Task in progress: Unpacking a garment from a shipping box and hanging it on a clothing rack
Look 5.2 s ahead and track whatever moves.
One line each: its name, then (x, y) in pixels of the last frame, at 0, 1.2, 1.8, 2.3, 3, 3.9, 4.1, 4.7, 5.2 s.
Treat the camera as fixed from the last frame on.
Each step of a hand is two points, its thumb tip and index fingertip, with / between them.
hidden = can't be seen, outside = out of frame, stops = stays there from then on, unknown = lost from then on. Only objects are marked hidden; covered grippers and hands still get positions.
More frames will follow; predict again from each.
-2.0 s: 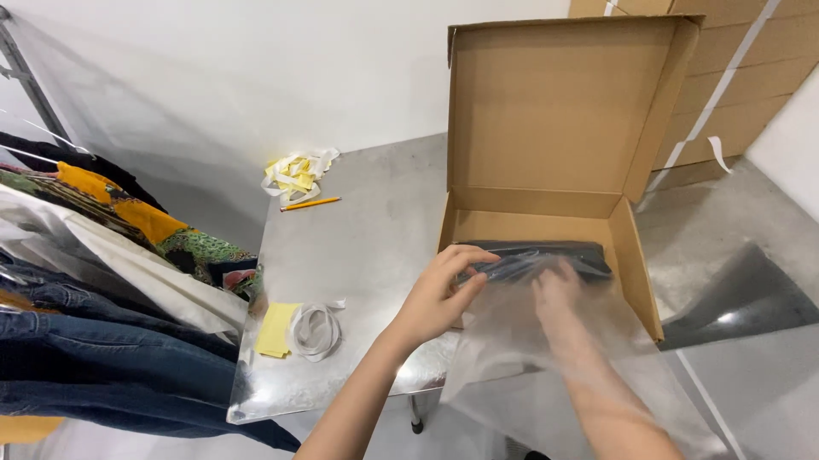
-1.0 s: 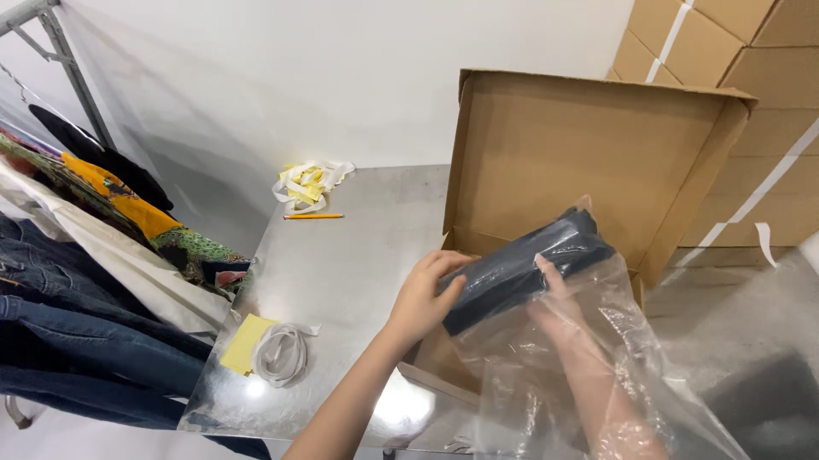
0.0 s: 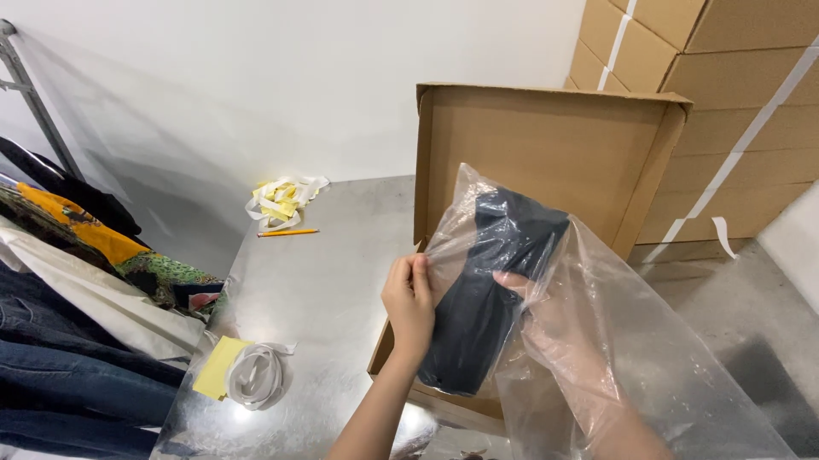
black printed T-shirt: (493, 289) (557, 308) (644, 244) (561, 285) outside outside outside outside outside
clear plastic bag: (576, 319) (458, 303) (436, 293) (422, 314) stops
left hand: (419, 256)/(428, 271) (309, 273)/(316, 284) (335, 291)/(303, 283) (397, 322)/(391, 304) outside outside outside outside outside
right hand: (495, 273)/(493, 258) (562, 288)/(583, 285) (612, 260)/(655, 235) (561, 305)/(575, 252) outside outside outside outside outside

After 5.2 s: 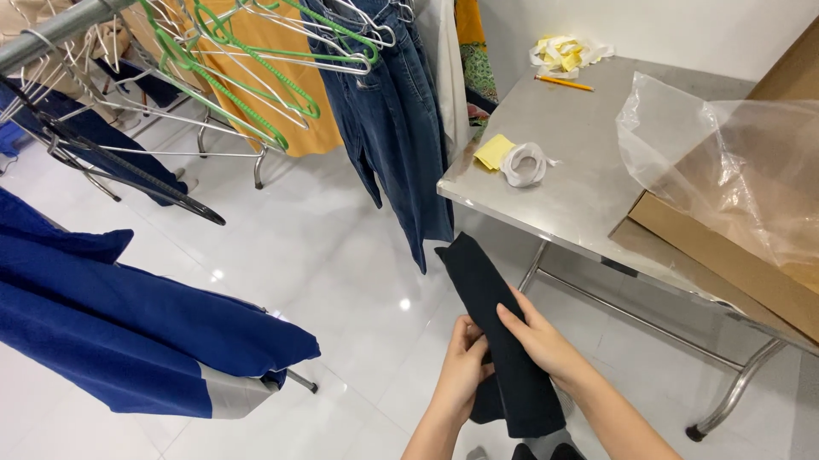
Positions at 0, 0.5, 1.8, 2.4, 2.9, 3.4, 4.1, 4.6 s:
black printed T-shirt: (502, 335) (499, 347) (503, 345) (484, 344) (480, 338) (452, 367) (441, 335) (415, 285)
left hand: (488, 339)/(489, 327) (468, 349)/(476, 339) (492, 328)/(492, 313) (472, 354)/(456, 314) (423, 354)/(431, 319) (446, 304)/(432, 310) (436, 287)/(441, 295) (354, 239)/(360, 248)
right hand: (500, 306)/(499, 284) (511, 306)/(491, 320) (518, 318)/(497, 327) (498, 305)/(489, 308) (499, 300)/(488, 290) (520, 297)/(500, 288) (436, 301)/(425, 288) (447, 235)/(431, 234)

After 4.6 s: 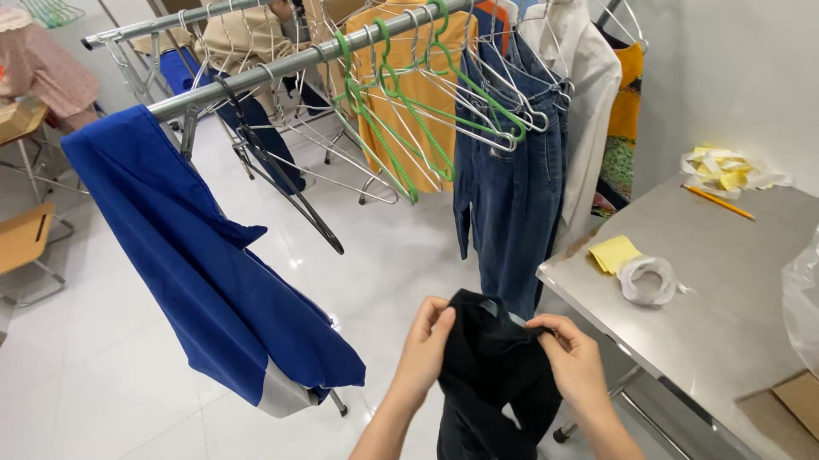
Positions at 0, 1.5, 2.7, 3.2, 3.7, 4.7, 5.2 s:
black printed T-shirt: (495, 377) (491, 242) (475, 407) outside outside outside outside
silver wire hanger: hidden (482, 83) (551, 334) (565, 346) (555, 338) (551, 351) (491, 434)
left hand: (451, 309)/(453, 320) (466, 196)/(469, 209) (465, 350)/(456, 362) (460, 412)/(447, 422) outside/(448, 457) outside outside
right hand: (543, 336)/(526, 328) (482, 83)/(476, 74) (576, 392)/(569, 396) (618, 359)/(594, 385) (564, 356)/(574, 403) (539, 349)/(560, 383) (439, 362)/(455, 401)

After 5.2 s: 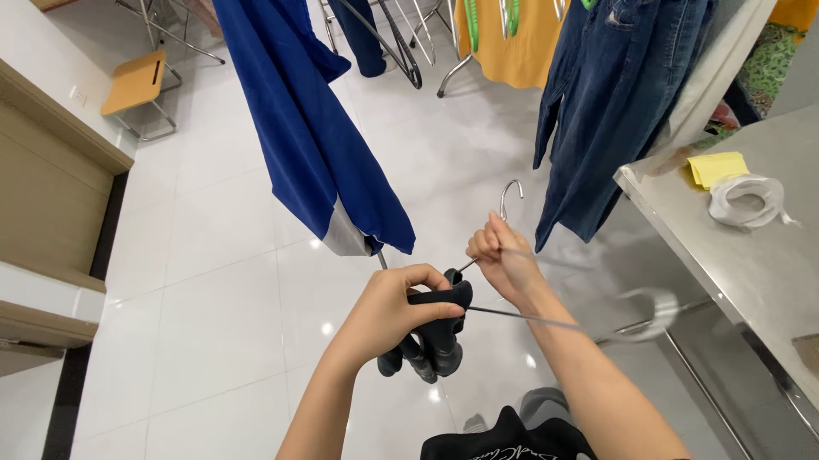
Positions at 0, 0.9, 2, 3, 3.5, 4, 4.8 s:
black printed T-shirt: (429, 330) (478, 312) (479, 288) (519, 309) (589, 256) (614, 91) (578, 65)
silver wire hanger: (525, 281) (549, 248) (496, 231) (541, 245) (599, 132) outside outside
left hand: (459, 315)/(449, 300) (413, 272)/(410, 261) (414, 228)/(413, 224) (461, 201)/(465, 197) (514, 175)/(526, 172) (571, 40)/(585, 38) (585, 45)/(596, 44)
right hand: (491, 212)/(498, 246) (604, 191)/(593, 229) (644, 272)/(649, 248) (649, 342)/(615, 330) (651, 188)/(640, 175) outside (610, 8)/outside

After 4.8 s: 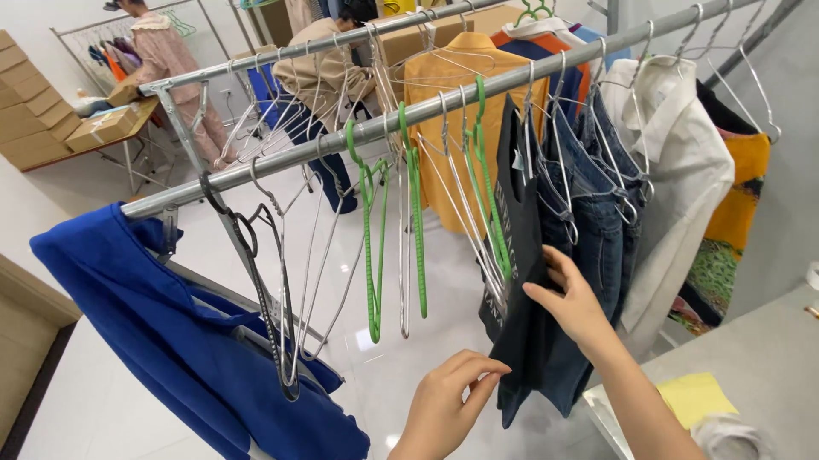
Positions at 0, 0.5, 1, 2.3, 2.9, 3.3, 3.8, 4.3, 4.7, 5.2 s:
black printed T-shirt: (522, 268) (515, 329) stops
left hand: (495, 375)/(509, 372) outside outside unknown
right hand: (528, 285)/(543, 247) outside outside unknown

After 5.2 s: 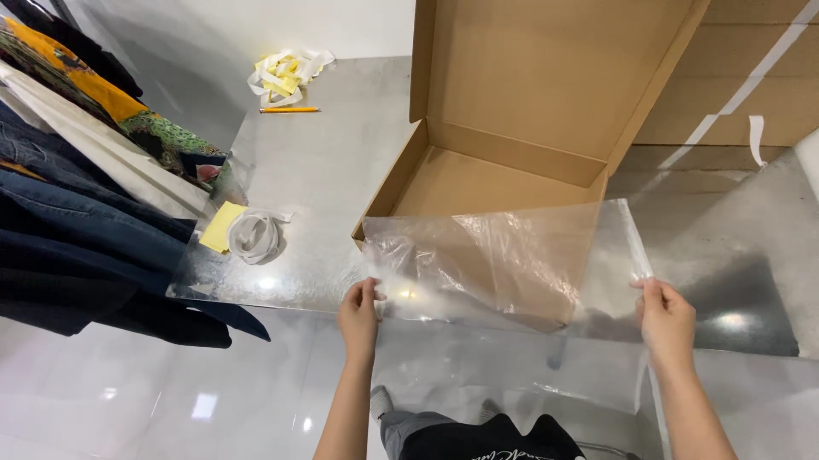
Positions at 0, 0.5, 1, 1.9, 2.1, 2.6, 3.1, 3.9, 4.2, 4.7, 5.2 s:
clear plastic bag: (509, 300) (511, 300) (511, 297) (513, 296) (507, 291) (451, 271) (400, 215) (390, 246) (393, 253) (394, 260) (369, 191)
left hand: (369, 281)/(382, 285) (368, 274)/(380, 276) (369, 283)/(381, 290) (357, 278)/(367, 281) (339, 278)/(350, 284) (285, 255)/(270, 267) (372, 132)/(372, 136) (319, 210)/(328, 212) (319, 216)/(323, 223) (321, 207)/(328, 209) (273, 122)/(276, 124)
right hand: (651, 282)/(630, 288) (661, 274)/(640, 292) (659, 267)/(641, 268) (658, 239)/(643, 254) (667, 225)/(654, 241) (522, 154)/(510, 167) (405, 127)/(404, 129) (523, 229)/(522, 220) (486, 340)/(492, 322) (479, 321)/(476, 317) (525, 229)/(519, 225)

